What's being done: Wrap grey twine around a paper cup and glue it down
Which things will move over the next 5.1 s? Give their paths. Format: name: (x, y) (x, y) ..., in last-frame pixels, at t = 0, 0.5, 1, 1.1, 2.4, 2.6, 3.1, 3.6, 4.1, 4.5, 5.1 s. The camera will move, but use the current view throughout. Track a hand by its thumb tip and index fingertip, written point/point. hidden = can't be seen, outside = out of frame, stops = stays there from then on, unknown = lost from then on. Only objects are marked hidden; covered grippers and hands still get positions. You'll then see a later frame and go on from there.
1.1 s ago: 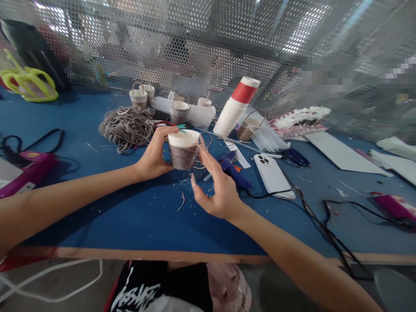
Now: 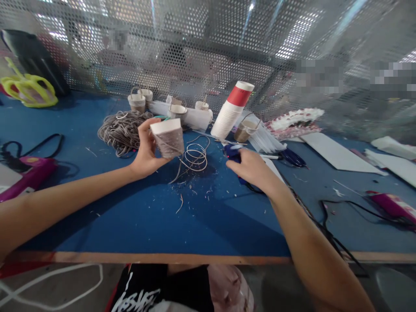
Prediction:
twine-wrapped paper cup: (168, 139) (179, 149) (181, 154) stops
blue hot glue gun: (234, 154) (231, 147) (223, 159) (223, 159) (227, 157) (228, 157) stops
left hand: (175, 158)/(156, 121) (178, 163)/(179, 128) (180, 165)/(184, 132) (180, 165)/(185, 132) (179, 167)/(178, 135) (180, 168)/(178, 135) (178, 170)/(178, 131) (178, 171)/(176, 134) (178, 174)/(178, 133) stops
right hand: (225, 163)/(232, 164) (223, 153)/(219, 164) (205, 164)/(216, 176) (205, 164)/(214, 175) (211, 164)/(220, 177) (212, 165)/(221, 177) (211, 164)/(222, 177) (214, 165)/(223, 178) (210, 166)/(224, 181) stops

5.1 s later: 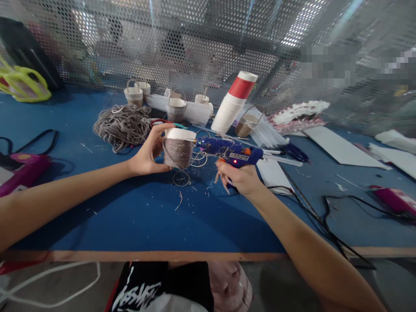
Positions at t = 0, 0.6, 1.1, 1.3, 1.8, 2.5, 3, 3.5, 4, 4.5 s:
twine-wrapped paper cup: (179, 148) (178, 147) (178, 146) (178, 145) (176, 145) (179, 143) (180, 145) (183, 154) (185, 153) (186, 155)
blue hot glue gun: (233, 152) (234, 151) (235, 151) (236, 150) (237, 150) (221, 160) (217, 167) stops
loose strand of grey twine: (196, 161) (196, 161) (196, 161) (196, 161) (196, 161) (196, 161) (198, 160) (200, 155) (204, 151) (205, 152)
left hand: (175, 172)/(174, 128) (174, 171)/(172, 129) (175, 173)/(172, 127) (174, 171)/(170, 127) (173, 168)/(167, 127) (177, 163)/(169, 125) (179, 165)/(172, 128) (179, 169)/(185, 133) (184, 174)/(171, 131) (183, 175)/(175, 138)
right hand: (213, 163)/(226, 177) (215, 163)/(224, 176) (216, 163)/(224, 175) (217, 163)/(225, 175) (219, 162)/(228, 174) (210, 169)/(227, 155) (199, 154)/(207, 160) (208, 150)/(220, 146) (220, 141)/(229, 139) (217, 145)/(226, 141)

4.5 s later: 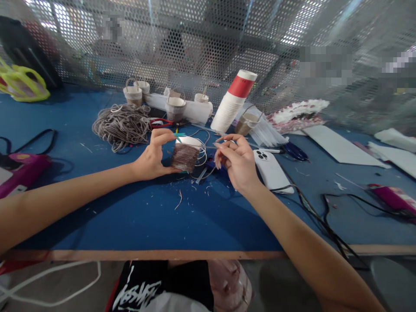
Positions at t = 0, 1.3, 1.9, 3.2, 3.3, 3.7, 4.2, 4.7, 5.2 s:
twine-wrapped paper cup: (186, 154) (180, 159) (181, 163) (179, 154) (179, 154) (179, 153) (176, 148) (175, 148) (174, 144)
loose strand of grey twine: (205, 151) (199, 158) (200, 161) (199, 157) (201, 157) (199, 158) (199, 156) (198, 157) (197, 158)
left hand: (183, 174)/(175, 137) (176, 173)/(174, 127) (174, 179)/(179, 133) (168, 161)/(172, 128) (168, 160)/(171, 128) (166, 157)/(172, 129) (163, 152)/(170, 130) (163, 150)/(169, 130) (160, 142)/(167, 128)
right hand: (216, 144)/(226, 141) (196, 177)/(202, 153) (189, 187)/(195, 155) (206, 169)/(205, 161) (211, 168)/(209, 162) (207, 170)/(206, 165) (212, 172)/(212, 170) (207, 174)/(207, 175) (206, 177)/(199, 177)

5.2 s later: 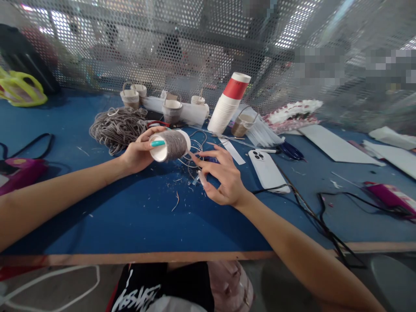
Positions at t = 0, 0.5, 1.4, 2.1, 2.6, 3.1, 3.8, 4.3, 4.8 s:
twine-wrapped paper cup: (170, 146) (171, 146) (177, 150) (181, 158) (183, 159) (177, 149) (172, 141) (176, 147) (177, 149)
blue hot glue gun: (212, 165) (212, 165) (212, 165) (212, 165) (212, 165) (212, 165) (215, 165) (218, 162) (230, 144)
left hand: (156, 144)/(163, 130) (155, 143)/(165, 130) (165, 152)/(173, 126) (175, 178)/(180, 131) (178, 177)/(179, 140) (177, 167)/(172, 135) (173, 159)/(163, 128) (173, 161)/(170, 132) (171, 162)/(174, 133)
right hand: (202, 178)/(195, 178) (199, 178)/(198, 171) (181, 180)/(203, 142) (189, 181)/(203, 138) (188, 182)/(196, 137) (191, 178)/(185, 149) (216, 174)/(219, 158) (225, 166)/(222, 157) (229, 151)/(223, 157)

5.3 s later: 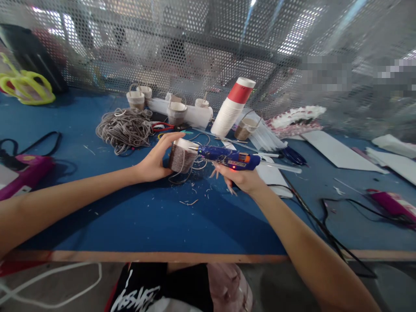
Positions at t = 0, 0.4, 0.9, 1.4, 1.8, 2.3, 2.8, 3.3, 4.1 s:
twine-wrapped paper cup: (183, 156) (183, 158) (183, 158) (183, 156) (182, 155) (181, 154) (180, 151) (179, 150) (176, 148)
left hand: (173, 167)/(185, 136) (174, 170)/(186, 139) (175, 170)/(185, 139) (176, 171)/(182, 138) (175, 173)/(181, 138) (174, 173)/(179, 135) (173, 171)/(177, 133) (173, 171)/(175, 130) (172, 168)/(174, 130)
right hand: (212, 165)/(221, 172) (210, 167)/(222, 174) (214, 168)/(224, 177) (217, 167)/(227, 178) (218, 167)/(228, 178) (220, 167)/(233, 175) (222, 168)/(233, 177) (223, 168)/(234, 176) (225, 167)/(236, 178)

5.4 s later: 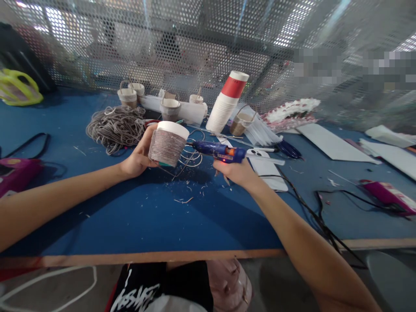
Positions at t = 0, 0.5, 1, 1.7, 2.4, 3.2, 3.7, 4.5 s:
twine-wrapped paper cup: (168, 144) (170, 142) (174, 150) (176, 160) (174, 161) (172, 161) (171, 160) (167, 152)
blue hot glue gun: (221, 153) (211, 158) (204, 164) stops
loose strand of grey twine: (190, 158) (190, 158) (190, 158) (188, 168) (190, 168) (188, 176) (188, 177) (186, 174)
left hand: (160, 167)/(164, 126) (174, 164)/(162, 126) (175, 166)/(176, 131) (172, 180)/(182, 139) (167, 178)/(179, 139) (160, 173)/(179, 139) (159, 166)/(178, 140) (151, 156)/(172, 132)
right hand: (212, 163)/(220, 166) (203, 169)/(211, 144) (191, 163)/(211, 145) (198, 163)/(190, 160) (203, 166)/(196, 165) (197, 184)/(189, 162) (206, 181)/(191, 167) (200, 180)/(190, 173)

